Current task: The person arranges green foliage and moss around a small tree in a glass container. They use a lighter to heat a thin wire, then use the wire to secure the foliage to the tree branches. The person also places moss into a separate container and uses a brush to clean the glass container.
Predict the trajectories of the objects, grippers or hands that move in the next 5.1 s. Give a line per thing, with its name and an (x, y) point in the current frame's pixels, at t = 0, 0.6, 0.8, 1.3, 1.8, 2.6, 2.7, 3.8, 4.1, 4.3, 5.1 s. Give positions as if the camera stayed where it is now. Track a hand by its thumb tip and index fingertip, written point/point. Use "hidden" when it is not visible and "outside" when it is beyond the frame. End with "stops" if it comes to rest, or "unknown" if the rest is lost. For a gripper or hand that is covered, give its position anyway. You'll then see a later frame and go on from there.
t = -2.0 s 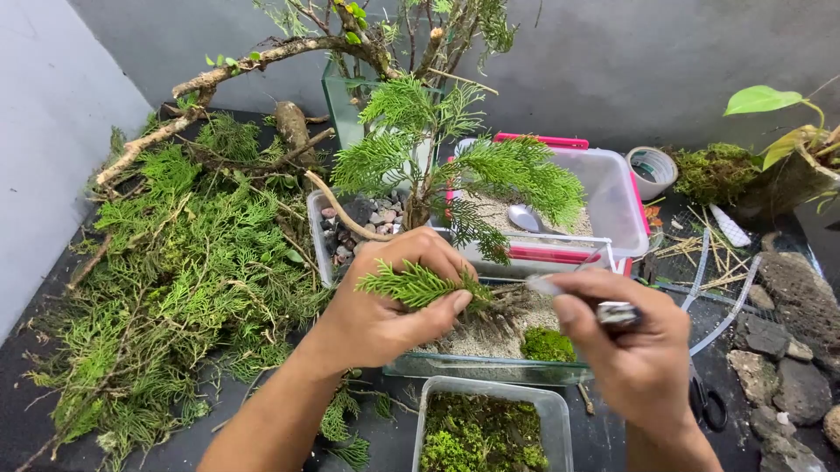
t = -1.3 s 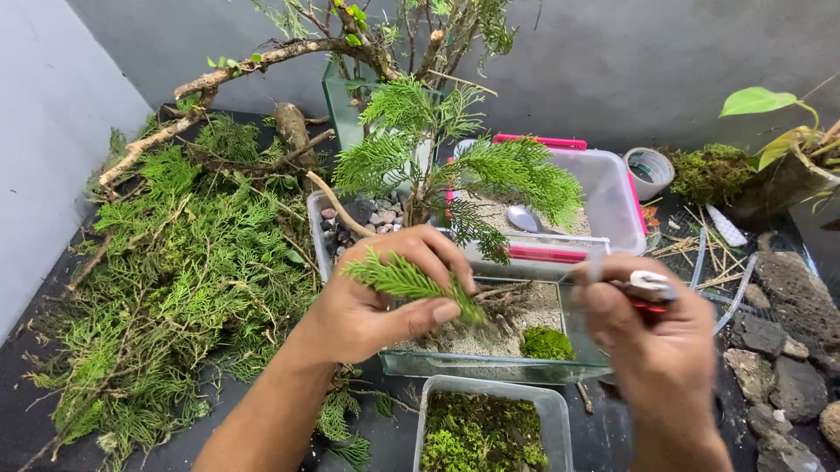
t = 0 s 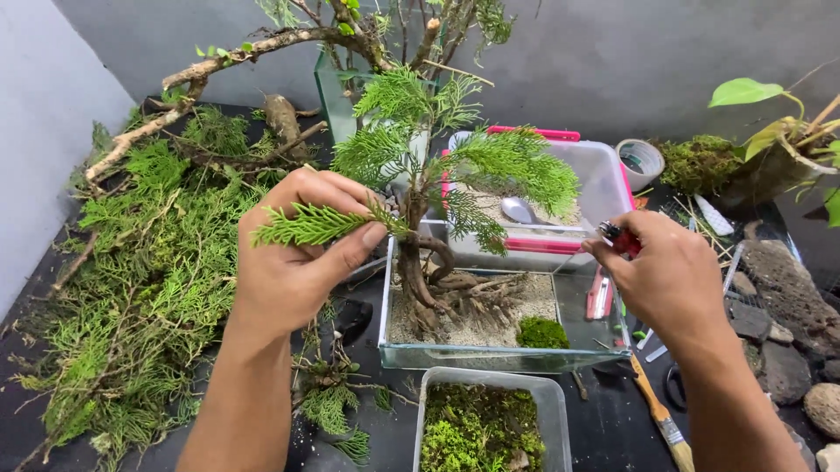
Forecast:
green cypress sprig: (325, 226) (316, 222) (303, 209) (377, 54) (402, 84) (408, 103) (408, 104) (407, 105) (408, 93) stops
red lighter: (621, 240) (700, 298) (655, 355) (600, 424) (597, 417) (593, 415) (594, 415) (595, 419) (595, 420) (584, 421) (584, 421)
left hand: (381, 230)/(362, 215) (376, 226)/(361, 210) (363, 215)/(350, 196) (407, 91)/(413, 68) (410, 118)/(429, 99) (415, 140)/(431, 112) (416, 143)/(432, 114) (406, 133)/(433, 105) (396, 110)/(433, 71) (396, 94)/(425, 40) (381, 66)/(409, 11)
right hand: (588, 245)/(615, 242) (686, 288)/(693, 276) (684, 366)/(682, 357) (585, 439)/(586, 408) (583, 431)/(582, 411) (582, 434)/(581, 412) (583, 433)/(581, 411) (585, 439)/(578, 408) (593, 440)/(588, 406) (596, 430)/(598, 397) (530, 235)/(528, 203)

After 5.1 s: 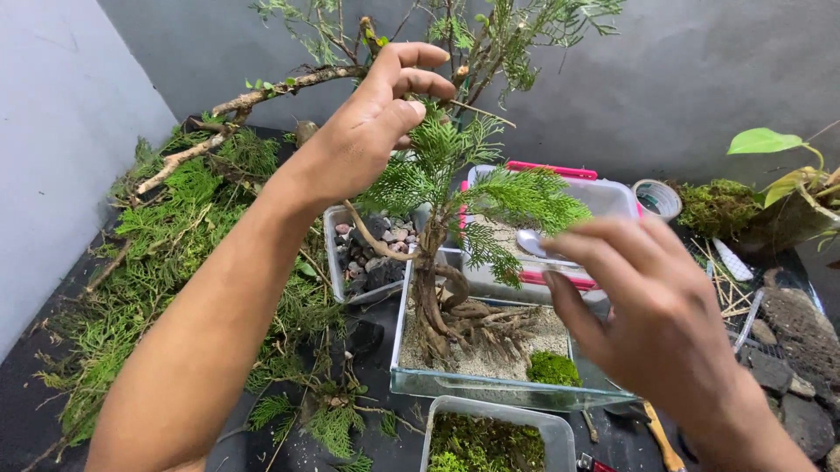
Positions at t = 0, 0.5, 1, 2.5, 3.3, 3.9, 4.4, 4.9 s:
left hand: (414, 110)/(442, 62) (419, 108)/(441, 58) (408, 105)/(425, 59) (439, 181)/(455, 130) (441, 193)/(418, 180) (441, 192)/(431, 153) (441, 190)/(410, 180) (441, 190)/(410, 179)
right hand: (545, 272)/(545, 242) (463, 177)/(435, 151) (447, 165)/(432, 154) (476, 182)/(470, 145) (600, 358)/(597, 320) (605, 396)/(599, 358) (601, 399)/(593, 362) (596, 399)/(587, 368)

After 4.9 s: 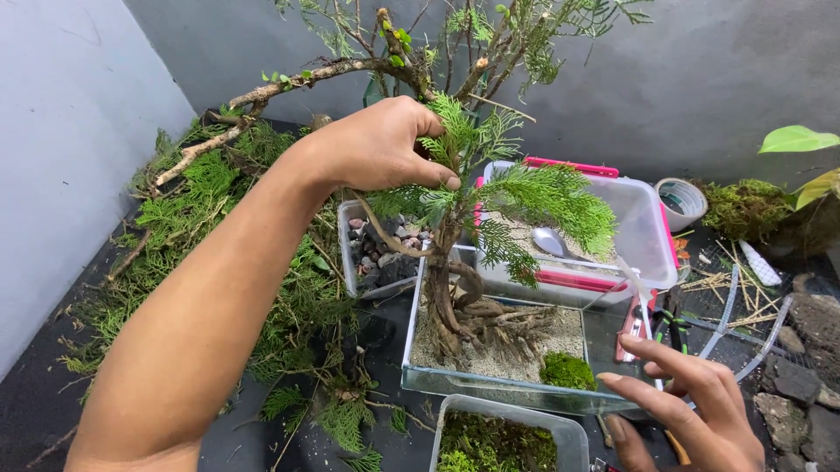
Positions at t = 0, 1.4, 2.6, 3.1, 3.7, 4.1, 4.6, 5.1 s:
left hand: (458, 185)/(426, 173) (447, 63)/(445, 105) (419, 72)/(452, 93) (409, 60)/(447, 81) (403, 61)/(441, 74) (401, 74)/(447, 67) (405, 75)/(430, 68) (377, 66)/(415, 78)
right hand: (614, 404)/(606, 371) (611, 408)/(605, 374) (608, 359)/(608, 332) (593, 347)/(597, 317) (589, 349)/(592, 319) stops

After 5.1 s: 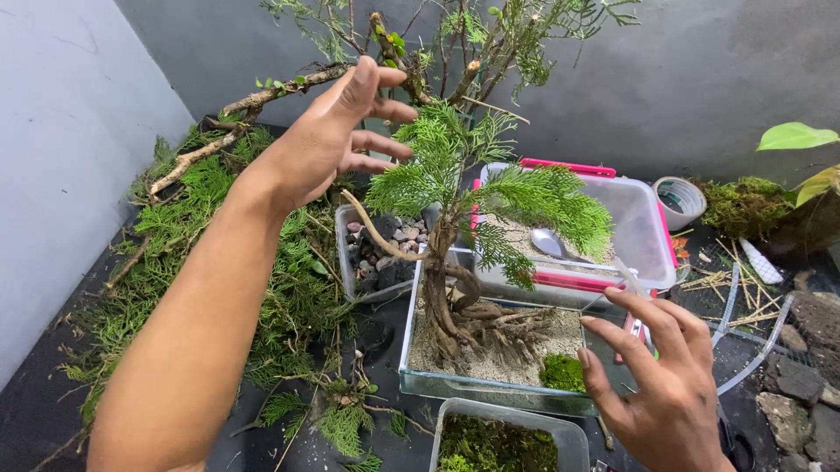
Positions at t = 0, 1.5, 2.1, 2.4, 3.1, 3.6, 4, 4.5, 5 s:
left hand: (364, 68)/(407, 80) (304, 119)/(414, 131) (280, 131)/(408, 111) (272, 134)/(401, 105) (242, 89)/(351, 64) (295, 144)/(329, 105) (267, 144)/(297, 102) (277, 126)/(380, 115) (286, 131)/(396, 116)
right hand: (585, 350)/(588, 320) (471, 137)/(484, 130) (440, 143)/(459, 154) (438, 142)/(464, 161) (449, 144)/(465, 163) (451, 145)/(470, 163) (455, 144)/(473, 162) (457, 148)/(478, 163) (457, 152)/(473, 160)

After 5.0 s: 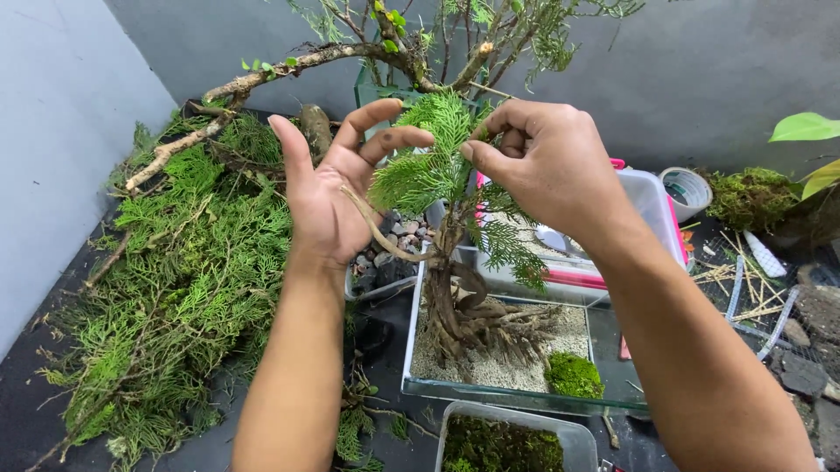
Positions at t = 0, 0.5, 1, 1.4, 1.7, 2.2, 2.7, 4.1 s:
left hand: (275, 126)/(399, 109) (286, 122)/(407, 112) (288, 122)/(407, 112) (286, 123)/(405, 113) (284, 124)/(401, 113) (287, 123)/(403, 109) (275, 135)/(378, 112) (252, 203)/(301, 152)
right hand: (464, 148)/(481, 156) (469, 153)/(481, 144) (455, 185)/(484, 136) (454, 187)/(482, 136) (453, 187)/(480, 137) (455, 185)/(481, 136) (452, 187)/(481, 137) (621, 263)/(637, 249)

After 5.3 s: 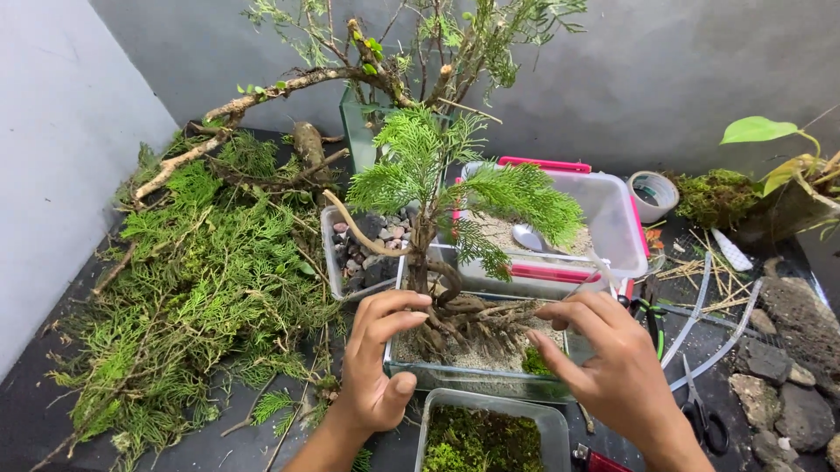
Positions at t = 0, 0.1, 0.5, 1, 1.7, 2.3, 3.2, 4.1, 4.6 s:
brown twig with sparse dull foliage: hidden hidden hidden hidden (292, 326) (283, 298) (252, 284) (388, 321) (449, 233)
left hand: (407, 381)/(423, 320) (403, 383)/(422, 323) (383, 346)/(382, 295) (294, 330)/(292, 295) (282, 345)/(290, 330) (264, 317)/(254, 287) (266, 311)/(205, 240) (369, 366)/(342, 285) (300, 347)/(229, 276)
right hand: (533, 338)/(537, 317) (532, 337)/(537, 314) (528, 339)/(532, 310) (529, 337)/(535, 314) (527, 335)/(532, 308) (528, 335)/(536, 311) (527, 333)/(535, 312) (419, 324)/(423, 305) (474, 249)/(479, 231)

